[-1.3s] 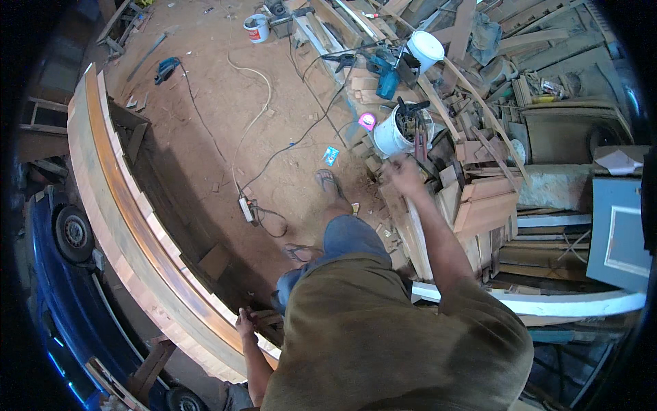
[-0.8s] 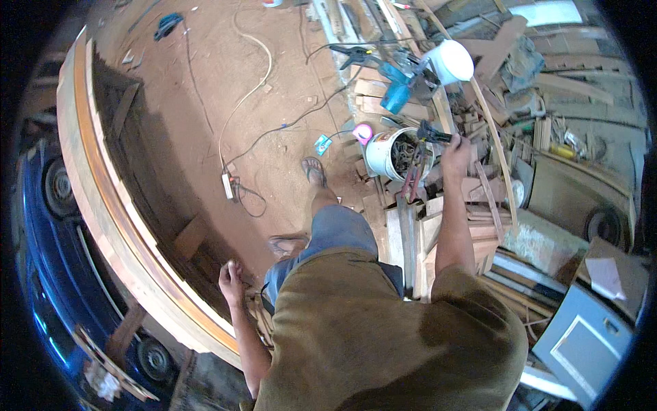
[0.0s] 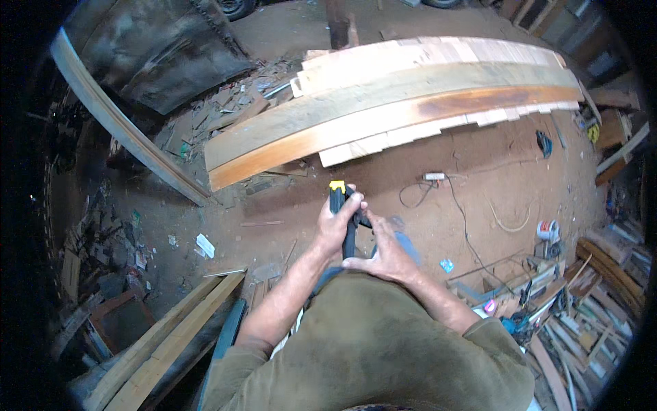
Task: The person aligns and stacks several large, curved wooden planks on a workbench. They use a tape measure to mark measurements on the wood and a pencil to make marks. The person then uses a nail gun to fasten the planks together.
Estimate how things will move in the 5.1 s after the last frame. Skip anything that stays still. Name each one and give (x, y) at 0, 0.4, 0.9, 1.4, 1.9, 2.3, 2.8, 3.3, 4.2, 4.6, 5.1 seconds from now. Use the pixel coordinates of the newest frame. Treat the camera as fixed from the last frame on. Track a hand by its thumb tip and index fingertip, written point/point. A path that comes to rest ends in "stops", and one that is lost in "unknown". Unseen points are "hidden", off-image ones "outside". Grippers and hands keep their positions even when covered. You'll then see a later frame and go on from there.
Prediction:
black spring clamp with yellow tips: (344, 214) (257, 152) (226, 123) (213, 120) (251, 100) (271, 97) (288, 97) (296, 97) (303, 96) (291, 89) (291, 89)
left hand: (356, 195)/(354, 187) (276, 154)/(270, 147) (232, 141)/(242, 143) (213, 133)/(225, 131) (268, 94)/(268, 87) (317, 89)/(331, 86) (319, 98)/(333, 96) (318, 97)/(332, 96) (302, 100)/(308, 96) (290, 106)/(296, 100) (226, 163)/(221, 168)
right hand: (350, 263)/(372, 210) (267, 206)/(280, 168) (217, 163)/(237, 142) (188, 144)/(214, 133) (232, 103)/(246, 104) (254, 93)/(256, 96) (275, 91)/(276, 94) (288, 86)/(288, 90) (316, 146)/(324, 153) (312, 202)/(315, 208) (276, 293)/(276, 296)

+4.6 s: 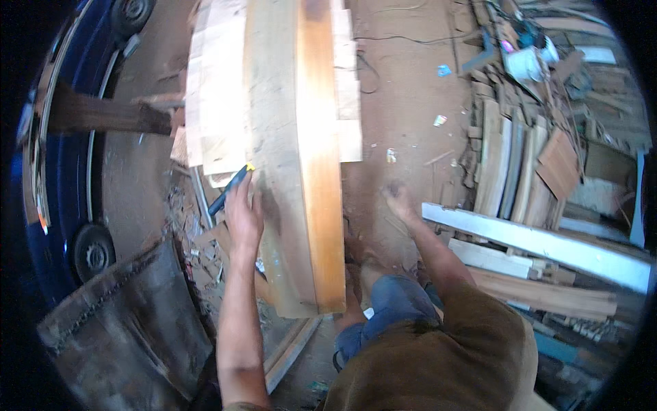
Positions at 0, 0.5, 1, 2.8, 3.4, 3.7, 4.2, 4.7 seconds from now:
left hand: (259, 194)/(250, 183) (323, 297)/(326, 302) (386, 223)/(387, 233) outside outside (418, 3)/(407, 5) (411, 16)/(406, 19) outside
right hand: (383, 190)/(387, 188) (466, 252)/(465, 253) (510, 245)/(501, 247) (544, 82)/(545, 82) (525, 62)/(522, 66) (519, 66)/(517, 69) (517, 68)/(513, 70) (513, 68)/(509, 70)

